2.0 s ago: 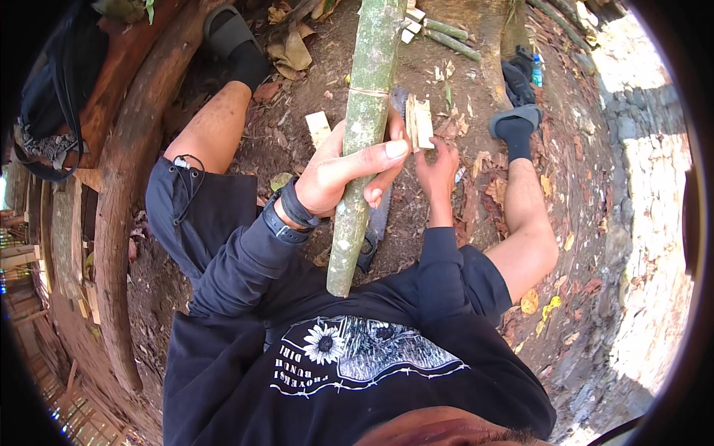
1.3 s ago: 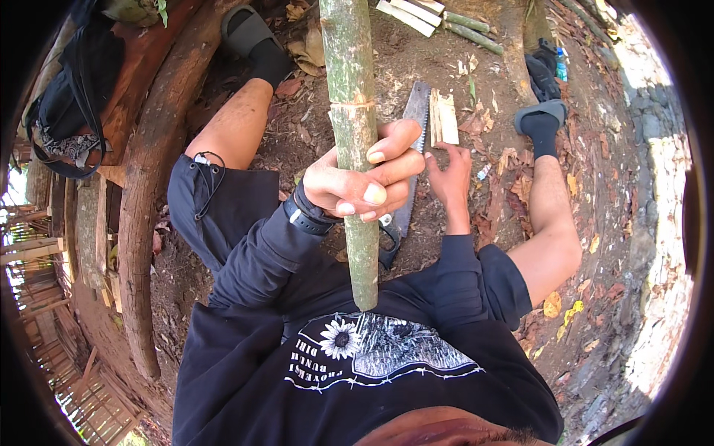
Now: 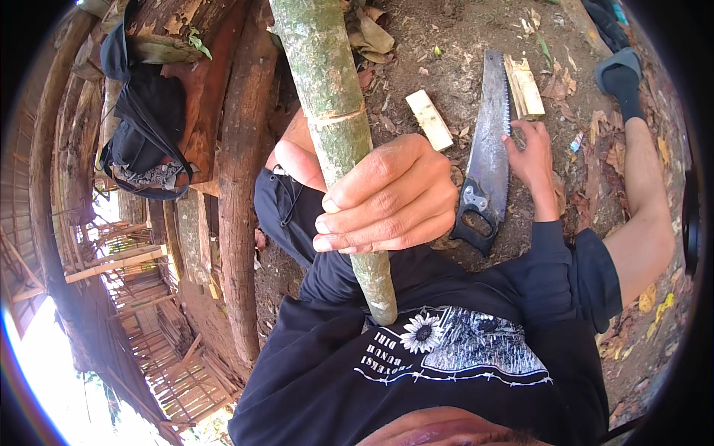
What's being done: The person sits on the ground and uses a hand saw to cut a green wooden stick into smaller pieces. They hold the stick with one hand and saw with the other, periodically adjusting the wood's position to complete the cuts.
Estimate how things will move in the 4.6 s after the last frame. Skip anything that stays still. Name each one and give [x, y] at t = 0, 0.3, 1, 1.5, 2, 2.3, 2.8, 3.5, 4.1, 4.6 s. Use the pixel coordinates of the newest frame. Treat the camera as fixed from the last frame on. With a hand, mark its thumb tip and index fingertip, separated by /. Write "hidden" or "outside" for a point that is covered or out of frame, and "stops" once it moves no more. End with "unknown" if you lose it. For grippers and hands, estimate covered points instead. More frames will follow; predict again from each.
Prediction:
green wooden stick: [338, 134] [434, 108] [462, 87] [457, 89] [461, 87] [458, 85] [459, 87] [450, 87] [463, 96] [460, 95]
hand saw with black handle: [489, 156] [489, 156] [489, 156] [489, 156] [492, 156] [483, 166] [495, 170] [575, 216] [517, 136] [513, 168]
left hand: [276, 157]/[325, 207] [427, 127]/[450, 159] [482, 97]/[465, 77] [480, 96]/[462, 78] [480, 93]/[459, 84] [479, 91]/[457, 84] [480, 92]/[460, 84] [467, 92]/[455, 81] [470, 104]/[460, 90] [470, 101]/[459, 92]
right hand: [507, 138]/[515, 124] [496, 175]/[503, 162] [483, 215]/[483, 195] [482, 217]/[481, 194] [486, 213]/[481, 194] [484, 212]/[483, 197] [484, 252]/[490, 230] [595, 315]/[591, 305] [519, 178]/[519, 183] [522, 221]/[522, 220]

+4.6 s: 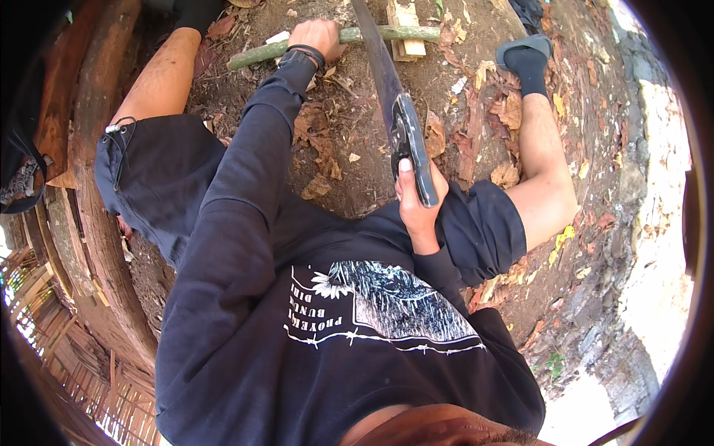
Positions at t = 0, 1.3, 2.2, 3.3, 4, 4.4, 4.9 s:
hand saw with black handle: [393, 95] [398, 101] [393, 87] [385, 68] [398, 111] [383, 49] [382, 42]
right hand: [401, 159]/[400, 159] [408, 166]/[408, 166] [399, 157]/[401, 160] [390, 138]/[391, 141] [409, 185]/[409, 183] [388, 114]/[392, 122] [388, 105]/[392, 115]

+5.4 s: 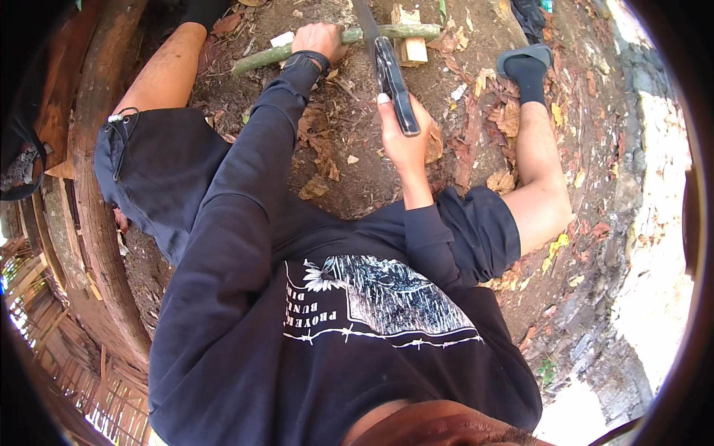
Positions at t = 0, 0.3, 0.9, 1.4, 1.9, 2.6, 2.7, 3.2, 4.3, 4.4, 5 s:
green wooden stick: [335, 38] [335, 45] [333, 41] [330, 36] [326, 31] [323, 29] [331, 41] [330, 35] [325, 40] [326, 38] [319, 35]
hand saw with black handle: [378, 42] [391, 101] [382, 95] [392, 90] [388, 93] [387, 106] [387, 86] [386, 72] [377, 86] stops
left hand: [344, 45]/[336, 36] [343, 50]/[336, 42] [339, 44]/[332, 33] [338, 41]/[327, 36] [336, 38]/[328, 30] [336, 35]/[326, 28] [338, 41]/[331, 31] [339, 37]/[333, 27] [334, 40]/[322, 31] [331, 45]/[321, 37] [333, 33]/[322, 23]
right hand: [382, 106]/[385, 114] [397, 166]/[399, 166] [387, 158]/[391, 164] [402, 160]/[404, 157] [393, 158]/[396, 160] [395, 166]/[398, 168] [397, 152]/[399, 156] [394, 138]/[400, 149] [385, 147]/[389, 156] [384, 144]/[389, 155] [387, 151]/[392, 159]

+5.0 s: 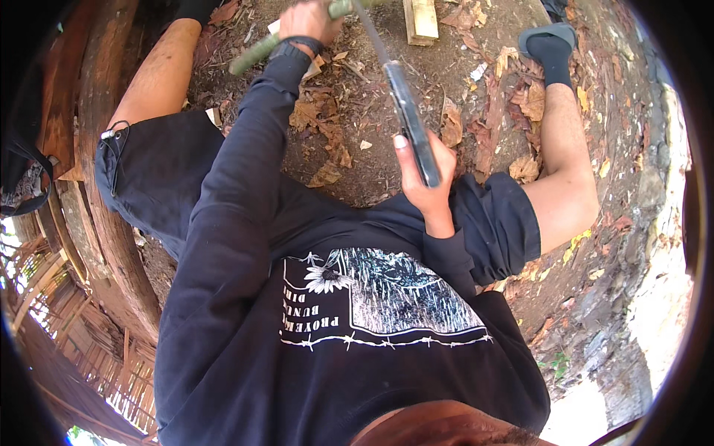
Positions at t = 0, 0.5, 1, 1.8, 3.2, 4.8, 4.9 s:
green wooden stick: [326, 13] [332, 18] [329, 14] [330, 19] [335, 20] outside outside
hand saw with black handle: [389, 64] [386, 57] [377, 24] [384, 68] [369, 24] [557, 43] [558, 46]
left hand: [341, 10]/[328, 1] [339, 24]/[328, 19] [340, 19]/[329, 13] [333, 26]/[326, 16] [343, 27]/[334, 19] outside outside
right hand: [400, 138]/[406, 146] [398, 130]/[406, 143] [388, 93]/[394, 106] [395, 136]/[396, 140] [379, 87]/[385, 95] [555, 104]/[544, 116] [555, 106]/[544, 117]

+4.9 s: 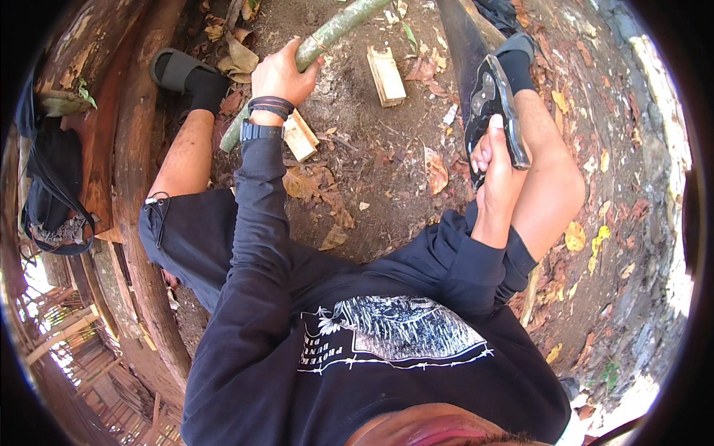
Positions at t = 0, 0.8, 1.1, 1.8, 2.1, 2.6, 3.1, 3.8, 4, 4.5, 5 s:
green wooden stick: [307, 54] [316, 105] [298, 79] [289, 89] [316, 108] [319, 108] [306, 81] [315, 107] stops
hand saw with black handle: [477, 60] [469, 78] [478, 80] [474, 83] [472, 77] [472, 78] [475, 81] [465, 74] [464, 74] [368, 98] [344, 109]
left hand: [322, 60]/[298, 44] [325, 107]/[318, 99] [311, 74]/[298, 71] [308, 67]/[289, 70] [326, 110]/[317, 104] [329, 111]/[319, 105] [324, 74]/[306, 76] [335, 108]/[314, 97] [334, 106]/[314, 101] [322, 106]/[307, 107] [323, 108]/[311, 110]
right hand: [494, 118]/[490, 132] [494, 112]/[493, 136] [500, 113]/[496, 130] [497, 113]/[494, 134] [499, 113]/[492, 140] [497, 112]/[492, 138] [500, 114]/[494, 140] [490, 116]/[487, 140] [488, 116]/[484, 139] [401, 155]/[402, 161] [372, 160]/[376, 164]

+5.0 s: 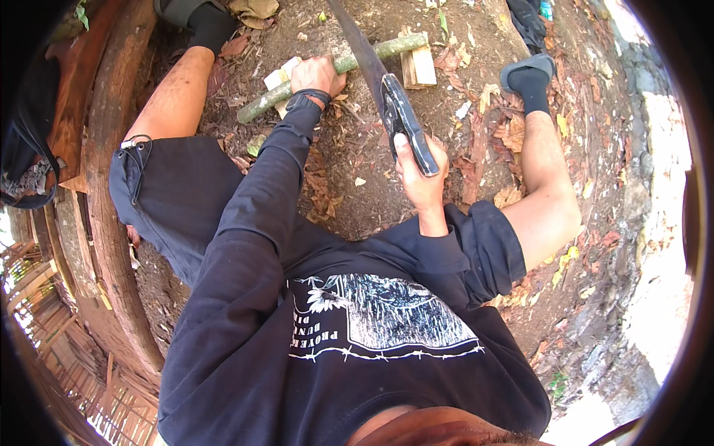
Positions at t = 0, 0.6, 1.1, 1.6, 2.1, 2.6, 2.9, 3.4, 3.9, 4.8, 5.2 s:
hand saw with black handle: [379, 78] [389, 110] [392, 122] [382, 96] [381, 94] [382, 98] [385, 97] [381, 81] [380, 102] [385, 114] [372, 119]
left hand: [342, 72]/[327, 70] [340, 79]/[336, 70] [335, 77]/[332, 69] [346, 71]/[341, 62] [338, 77]/[333, 69] [342, 82]/[338, 73] [342, 78]/[336, 74] [344, 82]/[343, 72] [332, 68]/[326, 61] [333, 79]/[329, 69] [341, 76]/[330, 66]
right hand: [397, 138]/[396, 143] [410, 178]/[411, 184] [408, 192]/[408, 191] [391, 165]/[397, 176] [392, 156]/[394, 160] [391, 164]/[394, 168] [392, 161]/[395, 168] [390, 143]/[393, 149] [394, 166]/[400, 177] [400, 182]/[406, 195] [381, 185]/[392, 198]

